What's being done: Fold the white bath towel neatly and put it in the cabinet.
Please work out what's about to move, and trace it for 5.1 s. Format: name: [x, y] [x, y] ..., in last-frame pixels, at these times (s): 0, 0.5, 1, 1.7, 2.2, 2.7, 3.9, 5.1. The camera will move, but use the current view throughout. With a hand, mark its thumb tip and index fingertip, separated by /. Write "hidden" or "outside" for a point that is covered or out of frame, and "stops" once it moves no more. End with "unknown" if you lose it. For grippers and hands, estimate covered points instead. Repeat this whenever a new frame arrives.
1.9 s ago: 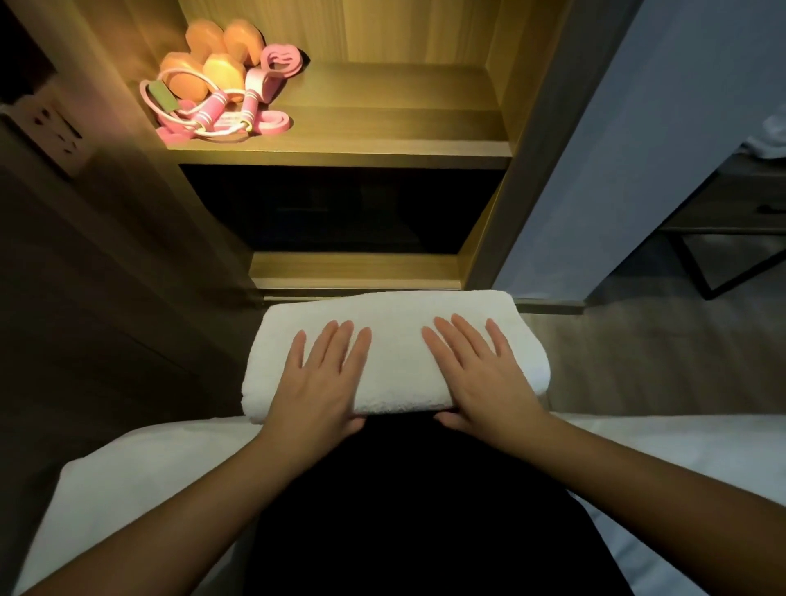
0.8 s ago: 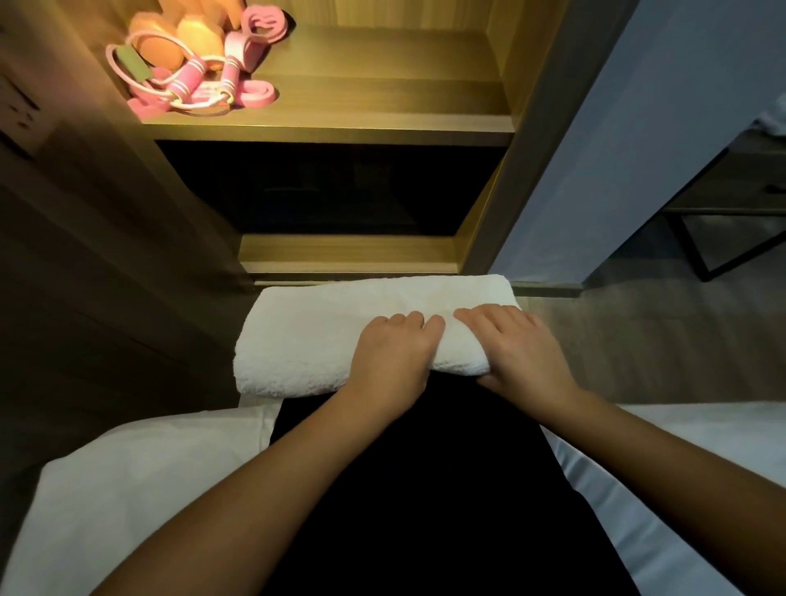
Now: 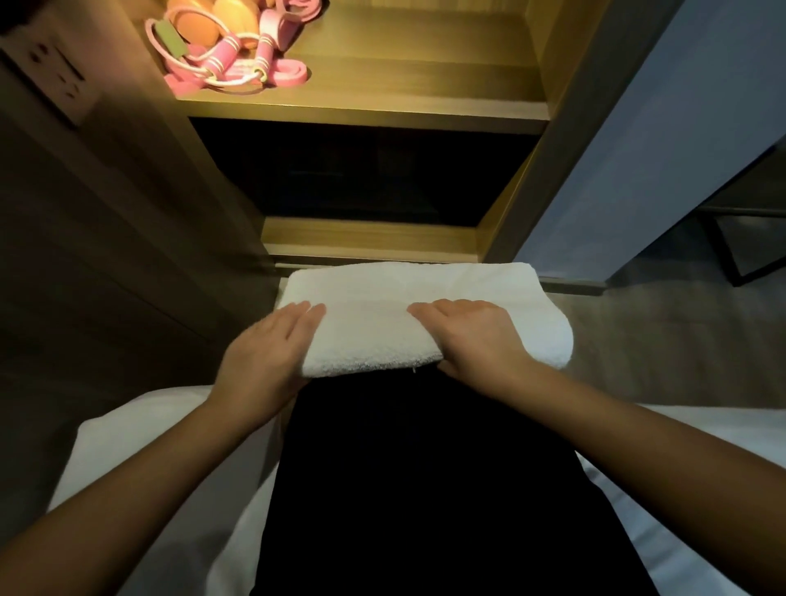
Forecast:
white bath towel: [418, 316] [413, 313] [394, 305] [424, 299] [420, 287] [414, 316] [437, 118] [435, 7]
left hand: [317, 382]/[319, 312] [336, 349]/[339, 311] [338, 331]/[348, 301] [399, 326]/[390, 283] [392, 311]/[391, 290] [366, 313]/[354, 323] [319, 124]/[297, 117] [404, 102]/[397, 40]
right hand: [438, 351]/[412, 309] [434, 354]/[412, 308] [431, 327]/[418, 294] [456, 339]/[456, 286] [455, 318]/[438, 286] [467, 324]/[468, 315] [543, 143]/[539, 150] [458, 100]/[453, 48]

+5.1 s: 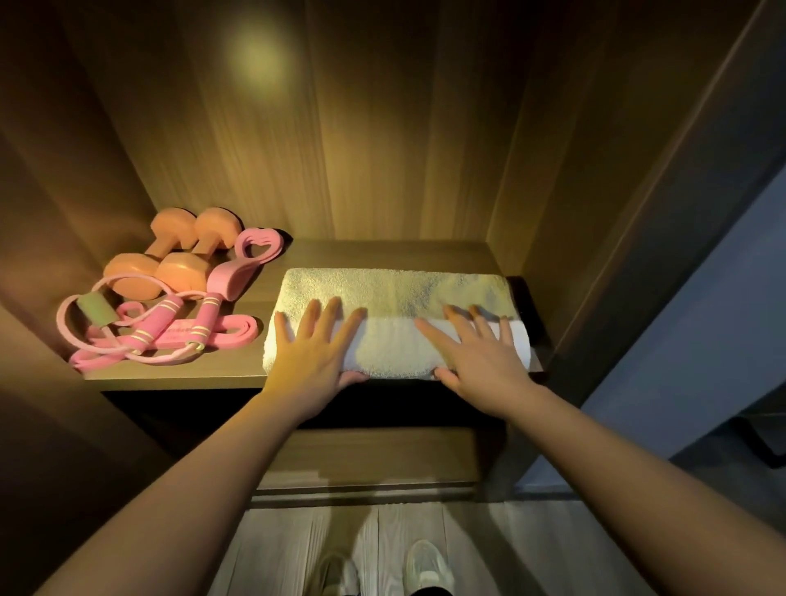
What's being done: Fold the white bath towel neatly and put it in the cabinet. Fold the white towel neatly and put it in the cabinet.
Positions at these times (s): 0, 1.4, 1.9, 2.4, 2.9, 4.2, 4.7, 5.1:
white bath towel: [395, 323] [413, 234] [412, 234] [418, 202] [418, 202] hidden hidden hidden
white towel: outside outside outside outside outside outside outside [775, 297]
left hand: [368, 371]/[357, 306] [403, 247]/[397, 226] [388, 242]/[372, 231] [373, 248]/[351, 224] [436, 300]/[419, 275] outside outside outside
right hand: [433, 363]/[421, 312] [422, 246]/[426, 225] [425, 247]/[446, 231] [421, 258]/[429, 233] [505, 309]/[506, 281] outside outside outside

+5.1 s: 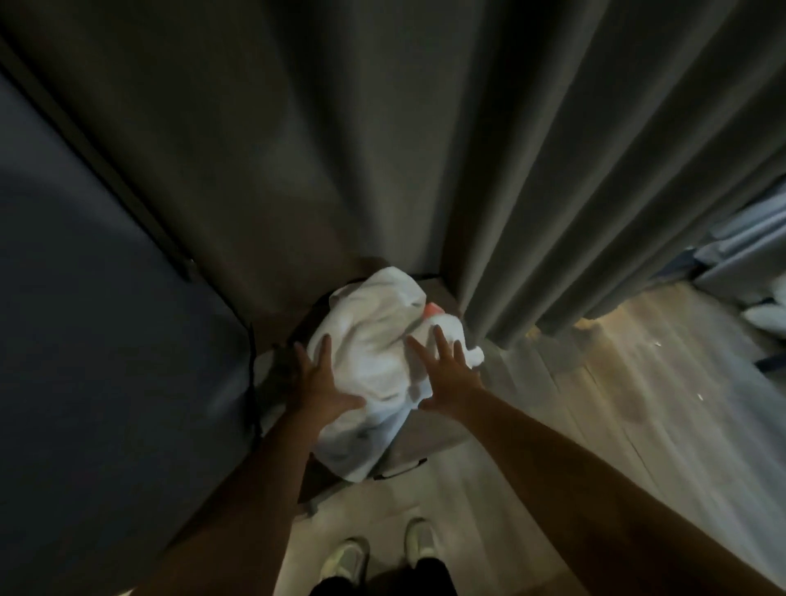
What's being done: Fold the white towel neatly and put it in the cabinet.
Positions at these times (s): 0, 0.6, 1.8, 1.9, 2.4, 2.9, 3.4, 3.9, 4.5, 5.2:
white towel: [378, 356] [368, 344] hidden hidden hidden hidden hidden hidden hidden hidden
left hand: [369, 394]/[324, 332] [353, 311]/[340, 295] unknown
right hand: [413, 402]/[412, 334] [411, 334]/[421, 304] unknown

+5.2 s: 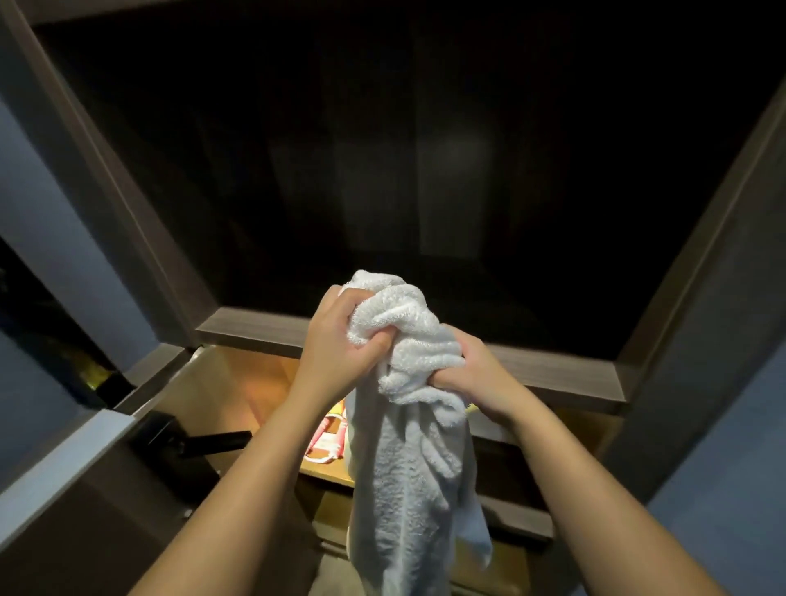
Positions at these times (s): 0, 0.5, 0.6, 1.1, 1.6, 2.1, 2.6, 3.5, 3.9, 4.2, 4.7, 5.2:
white towel: [405, 424] [397, 580] outside outside outside outside outside outside outside outside outside outside
left hand: [394, 324]/[384, 304] [386, 472]/[377, 446] [384, 533]/[371, 492] outside/[317, 593] outside outside outside outside outside outside outside outside
right hand: [424, 379]/[413, 349] [427, 525]/[408, 485] [430, 566]/[410, 527] outside outside outside outside outside outside outside outside outside

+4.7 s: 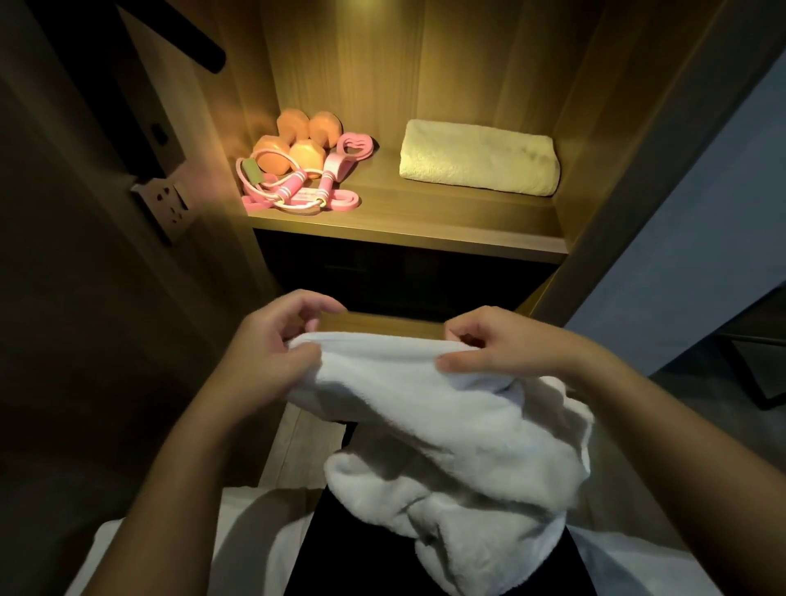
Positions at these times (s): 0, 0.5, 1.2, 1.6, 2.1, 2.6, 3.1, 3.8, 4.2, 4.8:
white towel: [457, 449] [461, 459] [464, 438] [472, 426] [472, 417] [474, 414] [467, 397] [470, 414] [465, 417] [458, 395]
left hand: [322, 343]/[344, 311] [393, 331]/[387, 347] [375, 322]/[363, 331] [382, 326]/[372, 325] [298, 297]/[299, 291] [379, 266]/[376, 264] [329, 218]/[343, 205] [435, 282]/[423, 283] [417, 303]/[425, 265] [325, 260]/[325, 262]
right hand: [431, 361]/[461, 364] [398, 356]/[380, 317] [474, 313]/[464, 290] [483, 274]/[473, 286] [526, 286]/[510, 298] [468, 286]/[463, 299] [490, 285]/[503, 294] [469, 303]/[502, 299] [478, 290]/[484, 305] [522, 272]/[542, 297]

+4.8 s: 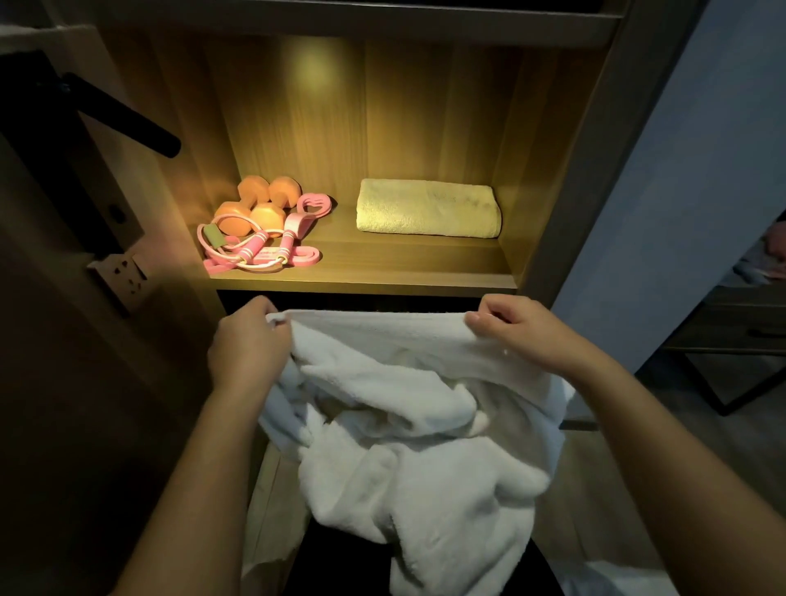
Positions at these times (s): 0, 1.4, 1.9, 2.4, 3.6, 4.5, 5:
white towel: [420, 436] [428, 452] [414, 437] [432, 461] [426, 407] [409, 385] [391, 433]
left hand: [285, 317]/[284, 319] [402, 328]/[409, 304] [316, 310]/[311, 314] [420, 339]/[431, 327] [321, 236]/[330, 245] [312, 203]/[321, 215] [332, 350]/[331, 356]
right hand: [465, 313]/[485, 334] [433, 341]/[435, 346] [451, 343]/[477, 350] [440, 339]/[444, 337] [495, 268]/[475, 272] [488, 236]/[475, 242] [474, 370]/[494, 378]

